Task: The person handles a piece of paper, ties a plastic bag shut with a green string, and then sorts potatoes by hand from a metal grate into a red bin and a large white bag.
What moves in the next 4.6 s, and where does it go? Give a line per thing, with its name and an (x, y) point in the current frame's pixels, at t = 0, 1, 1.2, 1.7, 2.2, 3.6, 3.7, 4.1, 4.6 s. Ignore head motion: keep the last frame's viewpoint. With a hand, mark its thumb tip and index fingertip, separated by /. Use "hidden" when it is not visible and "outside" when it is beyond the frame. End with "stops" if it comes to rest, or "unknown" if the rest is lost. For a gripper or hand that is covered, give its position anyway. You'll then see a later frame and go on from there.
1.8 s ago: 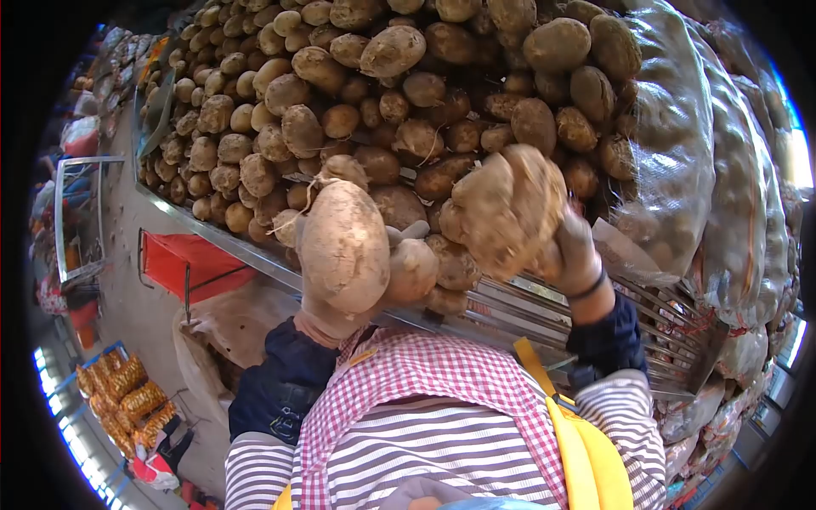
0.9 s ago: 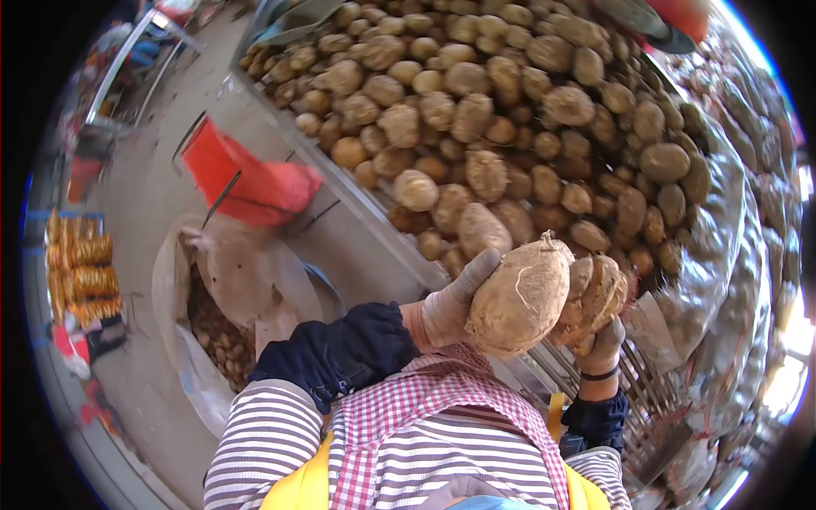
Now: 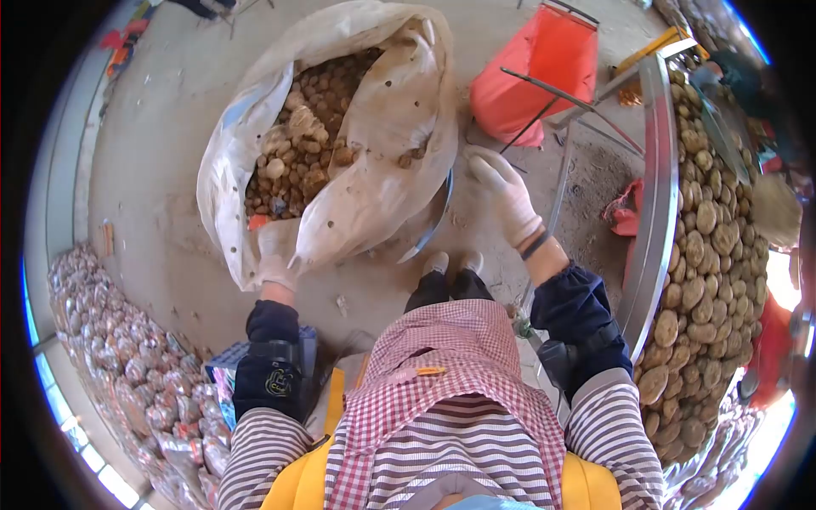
large white woven bag: (329, 143) (347, 165) (345, 171) (341, 170) (289, 162) (360, 153) (385, 150) (724, 229) (724, 229)
left hand: (273, 231)/(282, 226) (346, 212)/(325, 197) (349, 207)/(327, 197) (348, 217)/(337, 218) (357, 242)/(360, 239) (365, 220)/(364, 207) (377, 222)/(374, 208) (589, 308)/(603, 278) (670, 354)/(692, 340)
right hand: (472, 168)/(465, 155) (414, 162)/(421, 163) (431, 161)/(437, 164) (436, 166)/(435, 169) (370, 139)/(369, 142) (479, 180)/(480, 180) (486, 181)/(487, 182) (668, 355)/(683, 349) (670, 361)/(695, 346)

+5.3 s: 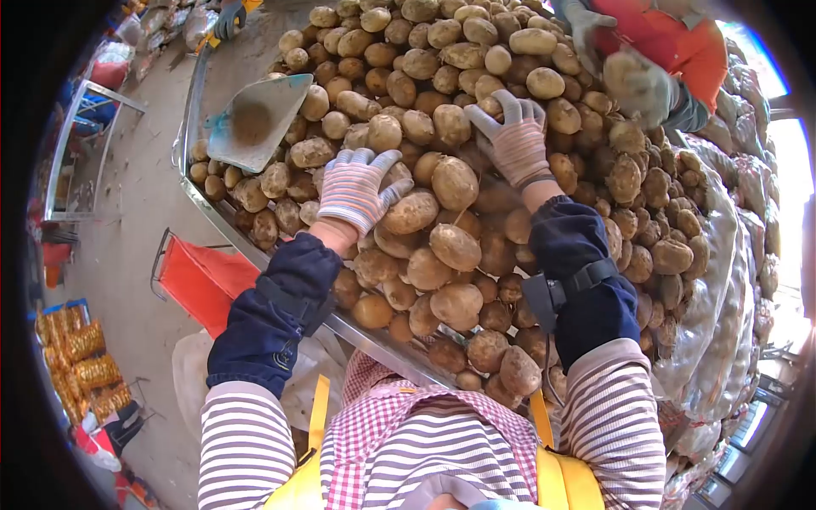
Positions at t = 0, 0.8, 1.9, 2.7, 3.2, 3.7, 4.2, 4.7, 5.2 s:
large white woven bag: (198, 370) (198, 370) (198, 370) (198, 370) (198, 370) (198, 370) (198, 370) (275, 432) (289, 431)
rough round potato: hidden (444, 384) (431, 352) (387, 333) (435, 411) (340, 453) hidden hidden hidden
smooth round potato: hidden (413, 413) (418, 390) (391, 380) (438, 443) (373, 473) hidden hidden hidden
dark oval potato: hidden hidden (465, 395) (443, 377) (480, 435) (393, 450) hidden hidden hidden
long rough potato: hidden (529, 182) (516, 171) (453, 374) (490, 407) (368, 435) hidden hidden hidden
small potato: hidden hidden hidden hidden (517, 269) (356, 453) hidden hidden hidden
left hand: (405, 189)/(396, 154) (426, 367)/(456, 366) (394, 328)/(459, 347) (359, 329)/(413, 324) (401, 397)/(441, 394) (333, 464)/(346, 444) (300, 478)/(307, 468) (333, 426)/(319, 436) (338, 416)/(333, 420)
right hand: (481, 130)/(465, 112) (464, 340)/(465, 290) (517, 165)/(525, 137) (463, 392)/(461, 379) (513, 279)/(532, 258) (357, 456)/(344, 441) (371, 437)/(364, 420) (359, 388)/(363, 373) (311, 382)/(314, 357)

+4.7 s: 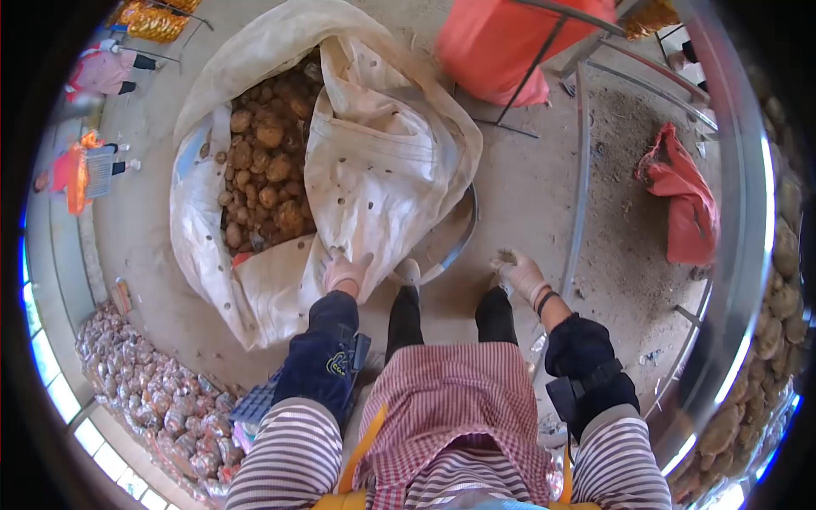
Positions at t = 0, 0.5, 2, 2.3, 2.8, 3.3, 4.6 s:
large white woven bag: (319, 172) (314, 198) (408, 91) stops
pale oblong potato: hidden hidden (731, 447) (748, 416) (768, 414) (773, 402) hidden
left hand: (375, 258)/(333, 246) (371, 250)/(355, 246) (520, 297)/(529, 251) (717, 428)/(753, 410) (761, 381)/(781, 367) unknown
right hand: (486, 263)/(495, 252) (403, 184)/(436, 170) (695, 458)/(729, 452) (726, 427)/(752, 418) (757, 410)/(774, 413) (762, 402)/(779, 397) (771, 338)/(789, 322)

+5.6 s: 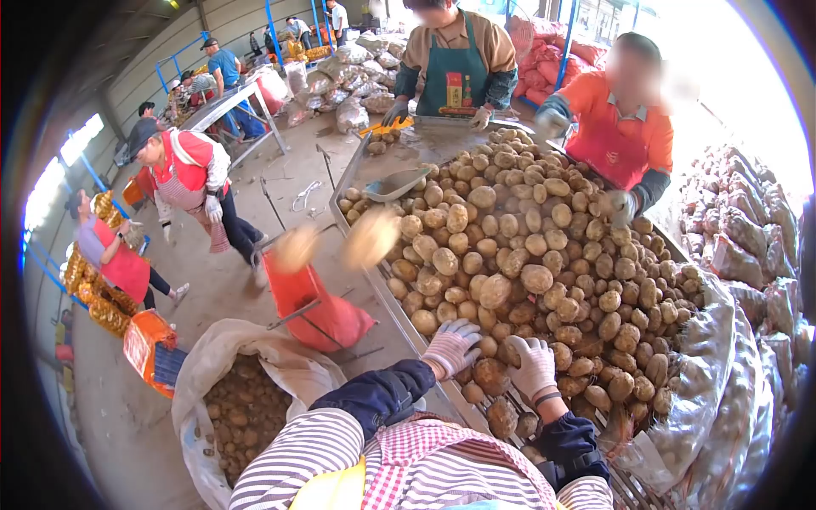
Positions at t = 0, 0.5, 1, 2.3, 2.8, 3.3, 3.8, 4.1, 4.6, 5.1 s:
small brown potato: (510, 353) (488, 368) (462, 358) (511, 380) (507, 377) (472, 412) (382, 450) hidden hidden hidden
large cracked potato: hidden hidden hidden (534, 354) (528, 348) (491, 377) (391, 421) (252, 440) hidden hidden
handful of rough potatoes: hidden hidden hidden hidden (654, 345) (621, 344) (438, 381) (246, 409) hidden hidden
left hand: (477, 353)/(478, 336) (492, 348)/(501, 348) (464, 333)/(476, 343) (525, 355)/(537, 383) (523, 359)/(532, 378) (485, 387)/(501, 399) (375, 416)/(402, 421) (252, 452)/(254, 442) (325, 387)/(329, 376) (542, 409)/(558, 382)
right hand: (511, 369)/(511, 341) (488, 387)/(503, 354) (558, 327)/(574, 303) (647, 345)/(666, 330) (644, 360)/(652, 342) (647, 338)/(619, 323) (447, 367)/(432, 365) (271, 419)/(265, 400) (444, 421)/(451, 394) (569, 408)/(580, 395)

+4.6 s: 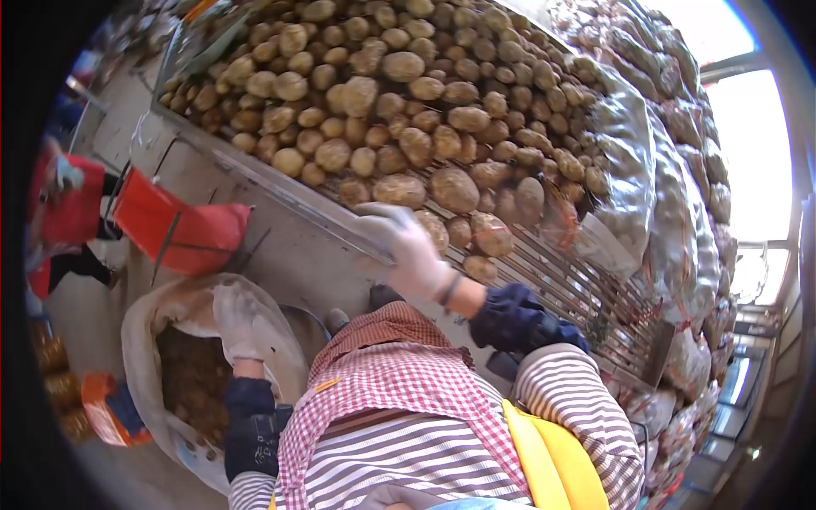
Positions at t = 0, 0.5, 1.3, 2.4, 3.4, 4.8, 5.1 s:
large brown potato: hidden hidden hidden (432, 171) (412, 180) hidden hidden
split oval potato: hidden hidden hidden (511, 173) (479, 189) hidden hidden
left hand: (227, 305)/(225, 290) (472, 209)/(478, 172) (460, 203)/(474, 166) (435, 179)/(428, 151) (372, 160)/(429, 187) (367, 118)/(355, 72) (402, 106)/(401, 73)
right hand: (366, 264)/(358, 224) (501, 200)/(509, 182) (493, 148)/(500, 126) (505, 194)/(521, 165) (477, 208)/(483, 171) (422, 154)/(427, 111) (405, 159)/(398, 118)

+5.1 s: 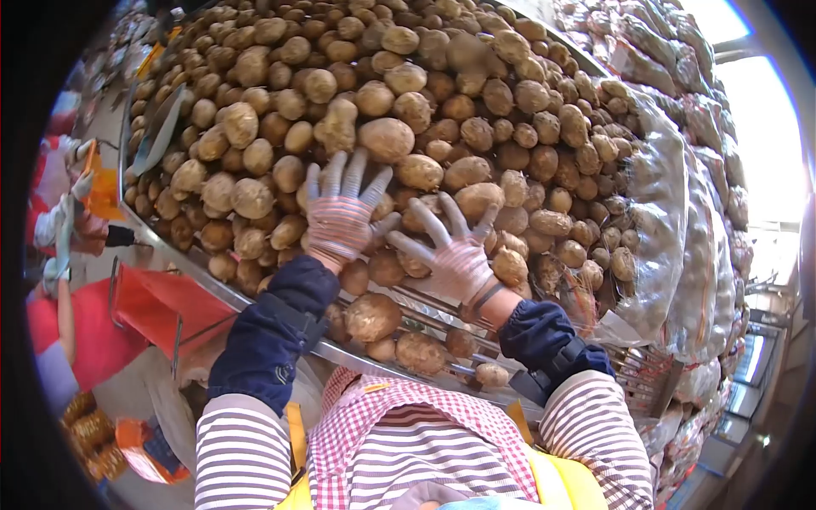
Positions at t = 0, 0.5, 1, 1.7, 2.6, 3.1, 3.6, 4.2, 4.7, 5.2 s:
yellowish oval potato: hidden hidden hidden hidden (445, 322) (396, 359) (396, 365) (415, 391) (376, 383) (381, 406)
left hand: (394, 215)/(387, 169) (376, 143)/(359, 92) (318, 74)/(299, 46) (313, 59)/(299, 41) (436, 287)/(443, 265) (380, 322)/(409, 336) (378, 330)/(411, 337) (414, 354)/(451, 345) (357, 342)/(409, 325) (362, 364)/(410, 351)
right hand: (406, 285)/(390, 239) (394, 214)/(370, 207) (368, 106)/(343, 75) (548, 118)/(556, 119) (470, 291)/(468, 268) (482, 316)/(485, 296) (545, 260)/(553, 236) (482, 373)/(497, 350) (538, 282)/(549, 264) (499, 307)/(514, 289)

